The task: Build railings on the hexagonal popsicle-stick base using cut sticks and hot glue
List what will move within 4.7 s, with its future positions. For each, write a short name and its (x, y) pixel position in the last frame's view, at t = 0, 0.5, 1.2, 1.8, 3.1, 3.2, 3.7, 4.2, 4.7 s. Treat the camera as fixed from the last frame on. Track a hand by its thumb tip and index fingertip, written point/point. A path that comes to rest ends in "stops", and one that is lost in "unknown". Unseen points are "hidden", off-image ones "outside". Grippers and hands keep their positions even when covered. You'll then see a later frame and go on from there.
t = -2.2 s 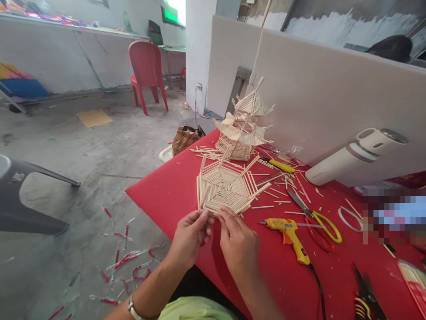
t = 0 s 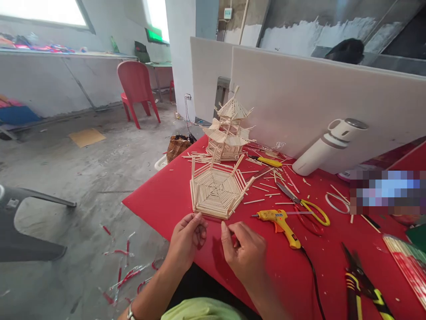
yellow hot glue gun: (278, 220) (278, 220) (279, 216) (274, 219) (264, 215) stops
left hand: (203, 213)/(203, 224) (209, 215)/(209, 228) (209, 225)/(206, 238) (194, 212)/(195, 210) (190, 214)/(192, 216) stops
right hand: (227, 229)/(227, 241) (282, 230)/(280, 219) (286, 231)/(284, 231) (259, 229)/(280, 231) (268, 222)/(272, 226) stops

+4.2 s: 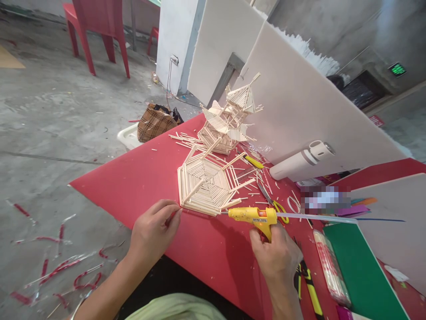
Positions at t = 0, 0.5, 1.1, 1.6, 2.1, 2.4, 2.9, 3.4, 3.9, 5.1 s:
hexagonal wooden stick base with railings: (205, 183) (205, 183) (205, 183) (207, 183) (209, 186) (214, 194) stops
yellow hot glue gun: (258, 218) (257, 218) (255, 219) (249, 219) (251, 223) (264, 242) stops
left hand: (178, 211)/(180, 214) (179, 211)/(180, 214) (178, 210)/(179, 212) (178, 212)/(182, 206) (186, 218)/(191, 220) (202, 236)/(206, 238) stops
right hand: (262, 225)/(265, 228) (262, 227)/(264, 227) (259, 227)/(264, 230) (243, 226)/(256, 231) (247, 230)/(258, 233) (261, 249)/(274, 249) (267, 253)/(272, 253) (267, 252)/(272, 254) (268, 253)/(271, 253) (266, 251)/(272, 250)

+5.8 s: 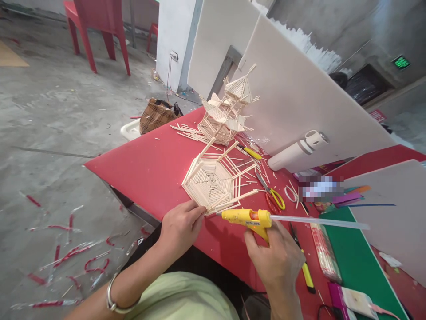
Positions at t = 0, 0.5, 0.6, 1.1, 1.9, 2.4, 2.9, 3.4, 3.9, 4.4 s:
hexagonal wooden stick base with railings: (212, 181) (215, 182) (218, 182) (224, 182) (240, 183) (245, 176) (244, 170) stops
yellow hot glue gun: (252, 220) (250, 233) (251, 232) (248, 232) (287, 228) (302, 201) (299, 187) (297, 188) (290, 181) (297, 168)
left hand: (199, 213)/(205, 214) (201, 210)/(204, 209) (199, 207)/(203, 205) (203, 202)/(216, 202) (239, 195)/(234, 197) (260, 181)/(248, 179) (260, 172)/(245, 173) (257, 171)/(243, 171) (254, 168)/(239, 169) (248, 158)/(235, 158)
right hand: (255, 225)/(261, 223) (250, 232)/(256, 233) (250, 232)/(255, 233) (249, 232)/(253, 235) (286, 225)/(288, 228) (308, 202)/(305, 203) (306, 187)/(303, 193) (306, 189)/(300, 191) (293, 183)/(292, 187) (290, 171)/(288, 175)

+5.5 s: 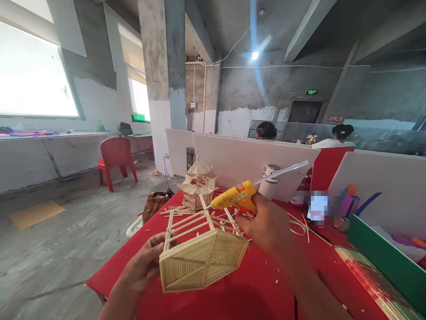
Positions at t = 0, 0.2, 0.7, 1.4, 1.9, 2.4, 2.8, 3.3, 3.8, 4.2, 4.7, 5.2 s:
hexagonal wooden stick base with railings: (202, 252) (201, 253) (202, 253) (202, 255) (202, 256) (202, 257) (203, 257) (203, 257) (202, 258) (202, 258) (202, 260) (202, 264)
yellow hot glue gun: (238, 197) (238, 198) (238, 200) (239, 201) (238, 203) (239, 205) (239, 206) (239, 205) (238, 206) (237, 208) (237, 209) (238, 218)
left hand: (167, 245)/(171, 239) (165, 247)/(169, 241) (167, 248)/(168, 242) (166, 248)/(169, 245) (165, 250)/(169, 245) (165, 251)/(170, 246) (165, 250)/(170, 246) (165, 250)/(169, 245) (165, 252)/(170, 248) stops
right hand: (241, 209)/(246, 202) (240, 211)/(245, 204) (240, 212)/(245, 206) (241, 211)/(245, 206) (241, 214)/(245, 208) (241, 214)/(245, 209) (242, 216)/(243, 208) (243, 215)/(244, 210) (246, 216)/(244, 212) (245, 217)/(243, 212) (247, 217)/(245, 211) (243, 218)/(241, 213)

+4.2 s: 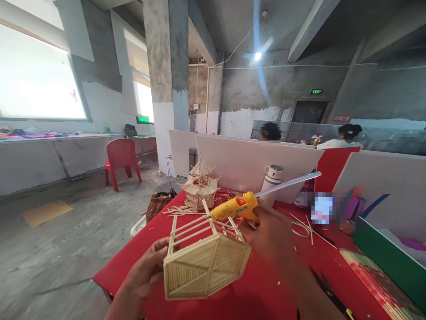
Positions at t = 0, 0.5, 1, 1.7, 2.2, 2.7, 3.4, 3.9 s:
hexagonal wooden stick base with railings: (206, 257) (206, 259) (206, 262) (207, 268) (206, 270) (198, 256) (203, 248) (201, 244)
yellow hot glue gun: (240, 208) (240, 209) (241, 218) (242, 228) (246, 226) (264, 214) (269, 249) (265, 246)
right hand: (248, 217)/(245, 212) (249, 217)/(248, 211) (246, 218)/(243, 213) (245, 217)/(245, 220) (245, 217)/(247, 219) (258, 219)/(266, 222) (269, 258)/(276, 255) (255, 259)/(272, 254)

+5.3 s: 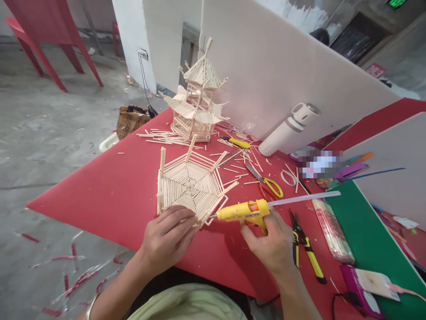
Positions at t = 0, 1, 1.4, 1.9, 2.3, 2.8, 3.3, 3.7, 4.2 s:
hexagonal wooden stick base with railings: (191, 189) (225, 193) (211, 189) (193, 198) (198, 207) stops
yellow hot glue gun: (248, 212) (256, 212) (261, 208) (265, 200) (272, 192) (247, 201) (243, 209) (248, 220) (248, 220)
left hand: (193, 227)/(202, 223) (195, 226)/(203, 221) (197, 228)/(201, 220) (178, 240)/(179, 215) (139, 238)/(140, 230) (128, 228)/(126, 220) (140, 217)/(138, 207) (129, 221)/(129, 211) (107, 195)/(119, 193)
right hand: (247, 219)/(253, 215) (252, 219)/(258, 210) (257, 215)/(263, 217) (260, 207)/(268, 211) (263, 200)/(270, 203) (254, 209)/(255, 207) (249, 216)/(248, 209) (247, 195)/(238, 183) (223, 196)/(213, 183)

